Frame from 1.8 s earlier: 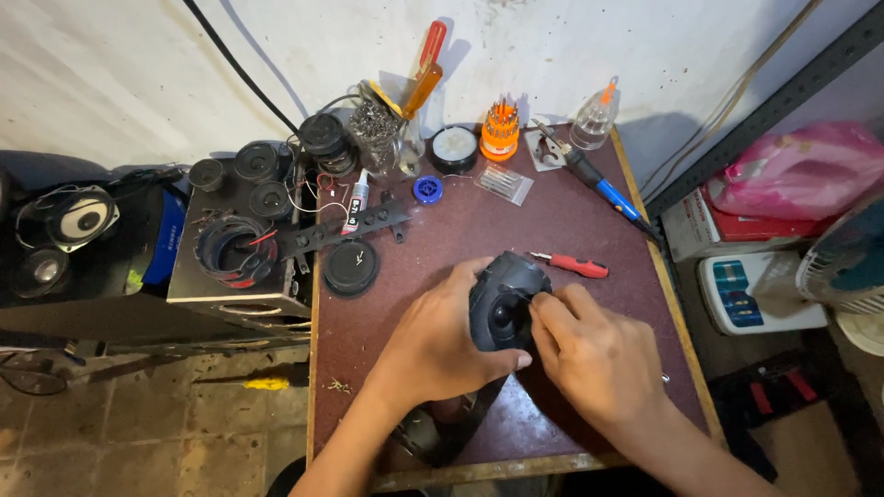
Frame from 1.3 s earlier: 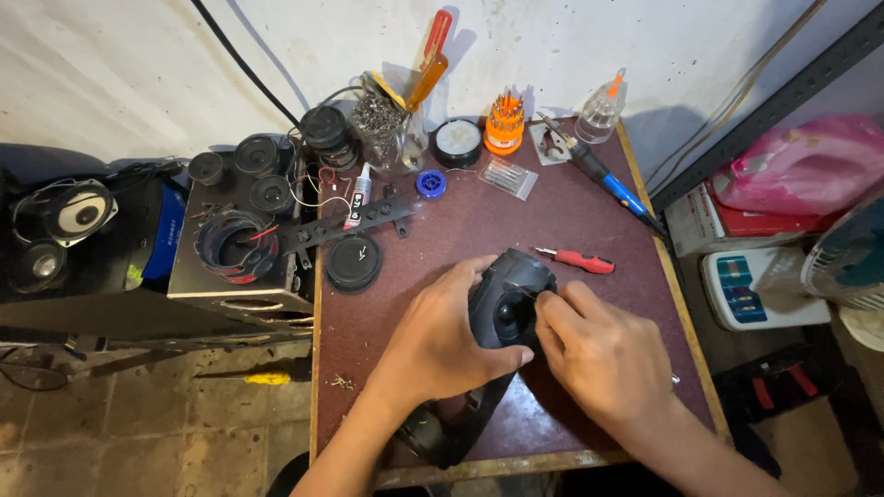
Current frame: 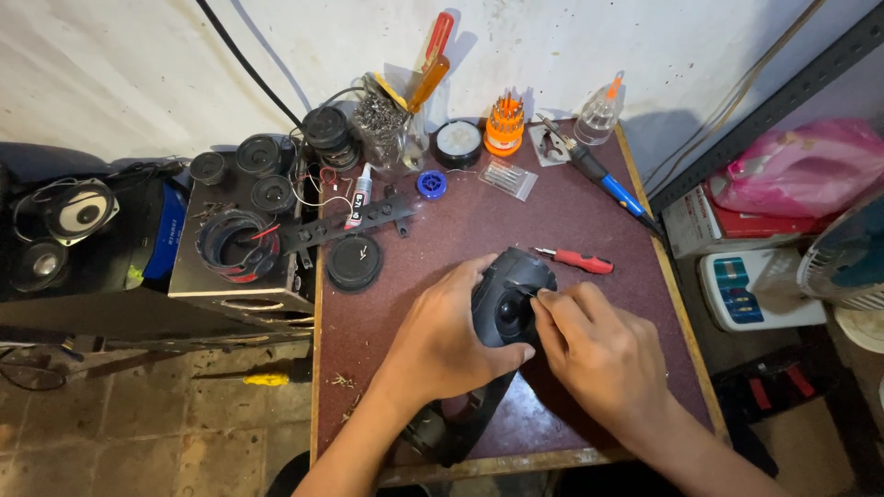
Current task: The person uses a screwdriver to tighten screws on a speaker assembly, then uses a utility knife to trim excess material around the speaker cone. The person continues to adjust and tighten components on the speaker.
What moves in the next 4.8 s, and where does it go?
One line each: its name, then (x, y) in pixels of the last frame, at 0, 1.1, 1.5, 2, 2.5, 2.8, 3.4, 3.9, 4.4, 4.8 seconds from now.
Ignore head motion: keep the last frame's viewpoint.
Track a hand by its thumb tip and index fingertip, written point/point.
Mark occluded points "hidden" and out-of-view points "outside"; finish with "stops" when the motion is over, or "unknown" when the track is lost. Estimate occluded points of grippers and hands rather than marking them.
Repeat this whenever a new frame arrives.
right hand: (538, 303)/(547, 303) (537, 304)/(556, 317) (540, 304)/(558, 317) (540, 305)/(556, 313) (542, 303)/(561, 324) stops

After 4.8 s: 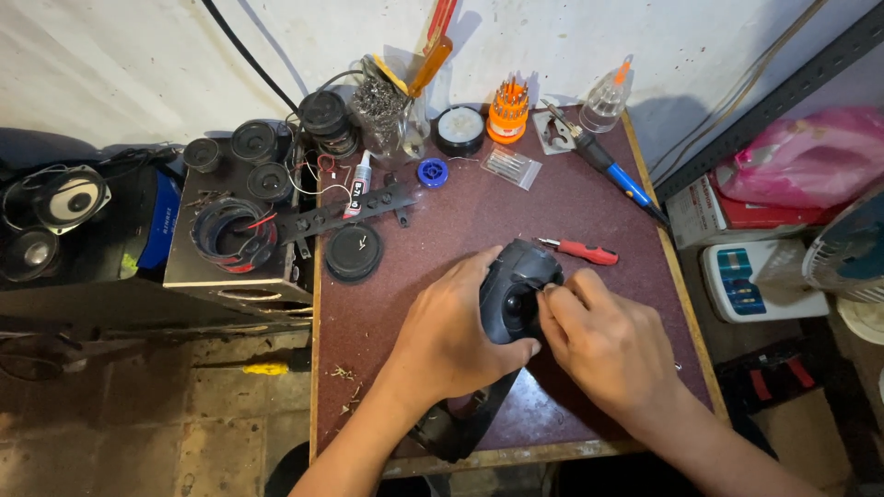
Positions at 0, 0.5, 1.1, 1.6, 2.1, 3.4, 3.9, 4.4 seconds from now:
black plastic speaker housing with driver: (495, 335) (494, 336) (495, 336) (482, 328) (463, 329) (483, 337) (373, 308) (397, 333)
slim silver utility knife: (536, 287) (538, 286) (554, 272) (569, 259) (588, 248) (568, 252) (514, 254) (500, 274)
left hand: (526, 349)/(504, 249) (526, 349)/(509, 249) (527, 349)/(507, 249) (522, 348)/(501, 247) (501, 340)/(484, 248) (493, 383)/(495, 294) (350, 306)/(396, 205) (340, 365)/(416, 271)
right hand: (541, 297)/(566, 316) (546, 300)/(567, 317) (551, 305)/(568, 321) (583, 266)/(582, 270) (585, 250)/(581, 238) (563, 257)/(557, 237) (512, 260)/(511, 255) (475, 280)/(493, 262)

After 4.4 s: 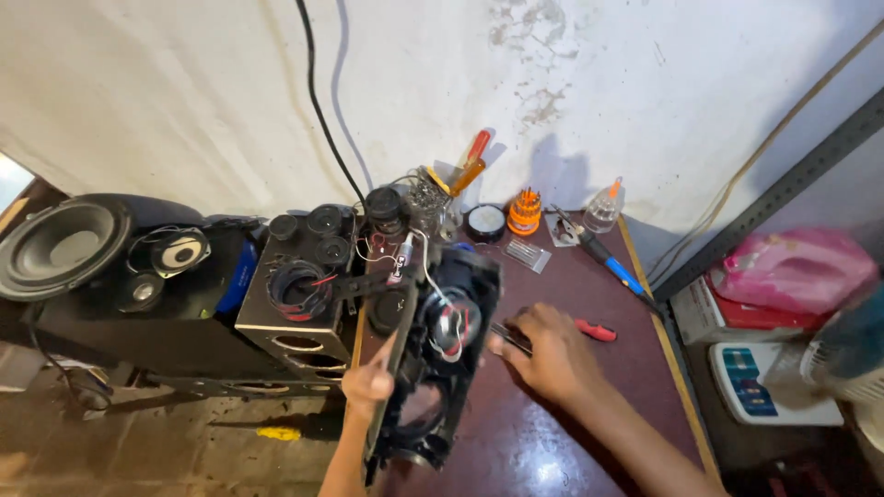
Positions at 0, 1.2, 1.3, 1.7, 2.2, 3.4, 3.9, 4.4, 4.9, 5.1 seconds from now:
black plastic speaker housing with driver: (432, 366) (452, 378) (455, 377) (466, 373) (469, 370) (487, 382) (486, 379) (480, 380) (475, 396) (472, 395)
slim silver utility knife: (514, 340) hidden hidden (541, 318) stops
left hand: (388, 385)/(450, 320) (409, 384)/(460, 310) (415, 375)/(451, 307) (441, 373)/(487, 305) (439, 356)/(476, 293) (455, 372)/(502, 314) (464, 361)/(500, 313) (500, 377)/(502, 328) (501, 384)/(503, 351) (496, 385)/(494, 355)
right hand: (492, 343)/(508, 330) (515, 340)/(524, 330) (513, 336)/(521, 335) (549, 324)/(542, 312) (474, 424)/(464, 416) (534, 383)/(572, 308) (540, 357)/(549, 308) (573, 330)/(571, 297) (577, 330)/(575, 320) (584, 325)/(583, 315)

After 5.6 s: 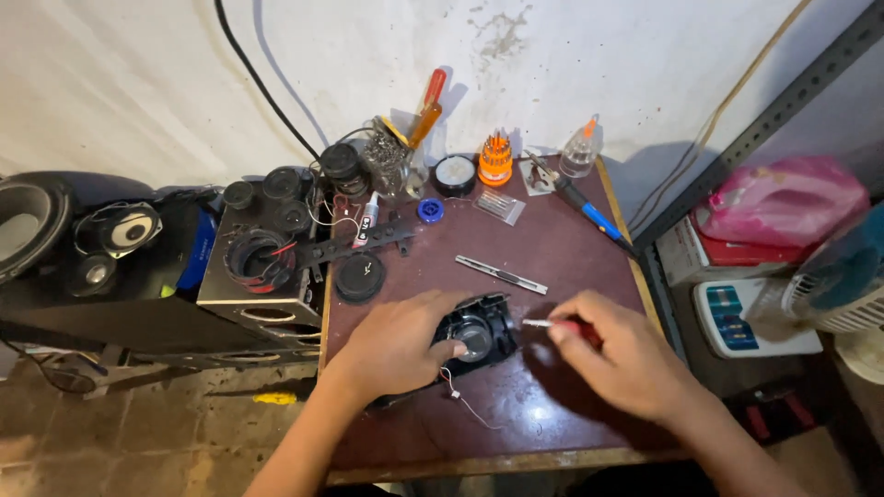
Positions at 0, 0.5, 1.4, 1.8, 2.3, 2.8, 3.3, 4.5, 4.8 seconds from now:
black plastic speaker housing with driver: (449, 352) (453, 344) (453, 345) (454, 344) (453, 337) stops
small red-handled screwdriver: (568, 327) (523, 346) hidden hidden (507, 335) (521, 324) stops
left hand: (457, 348)/(474, 301) (461, 355)/(468, 297) (464, 356)/(469, 300) (466, 356)/(471, 301) (466, 346)/(474, 285) (477, 352)/(478, 299) stops
right hand: (558, 333)/(557, 328) (508, 355)/(527, 350) (501, 347)/(515, 350) (506, 343)/(516, 343) (502, 343)/(515, 340) (511, 334)/(510, 321) (511, 335)/(517, 334) stops

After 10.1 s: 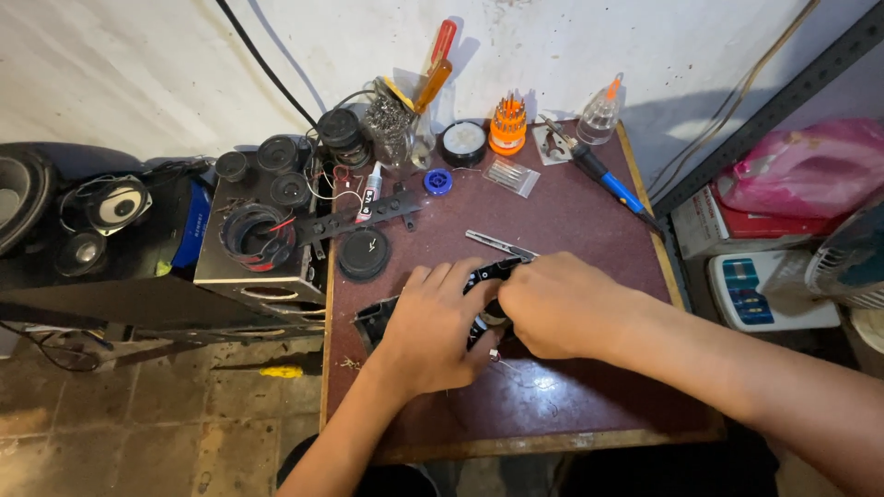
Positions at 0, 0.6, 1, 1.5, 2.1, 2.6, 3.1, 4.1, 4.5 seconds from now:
black plastic speaker housing with driver: (470, 309) (471, 316) (470, 316) (472, 314) (472, 316) (471, 316) (476, 324) (483, 325) (483, 323)
small red-handled screwdriver: hidden hidden hidden hidden hidden hidden (593, 281) (553, 331) hidden
left hand: (489, 331)/(500, 284) (491, 335)/(506, 284) (491, 334)/(504, 285) (487, 338)/(503, 284) (494, 334)/(507, 283) (494, 333)/(505, 285) (500, 349)/(511, 302) (504, 343)/(517, 297) (507, 343)/(517, 296)
right hand: (517, 315)/(538, 318) (523, 321)/(540, 314) (528, 322)/(539, 314) (512, 325)/(526, 328) (523, 321)/(538, 318) (521, 316)/(540, 314) (575, 284)/(568, 279) (538, 329)/(534, 316) (531, 328)/(534, 325)

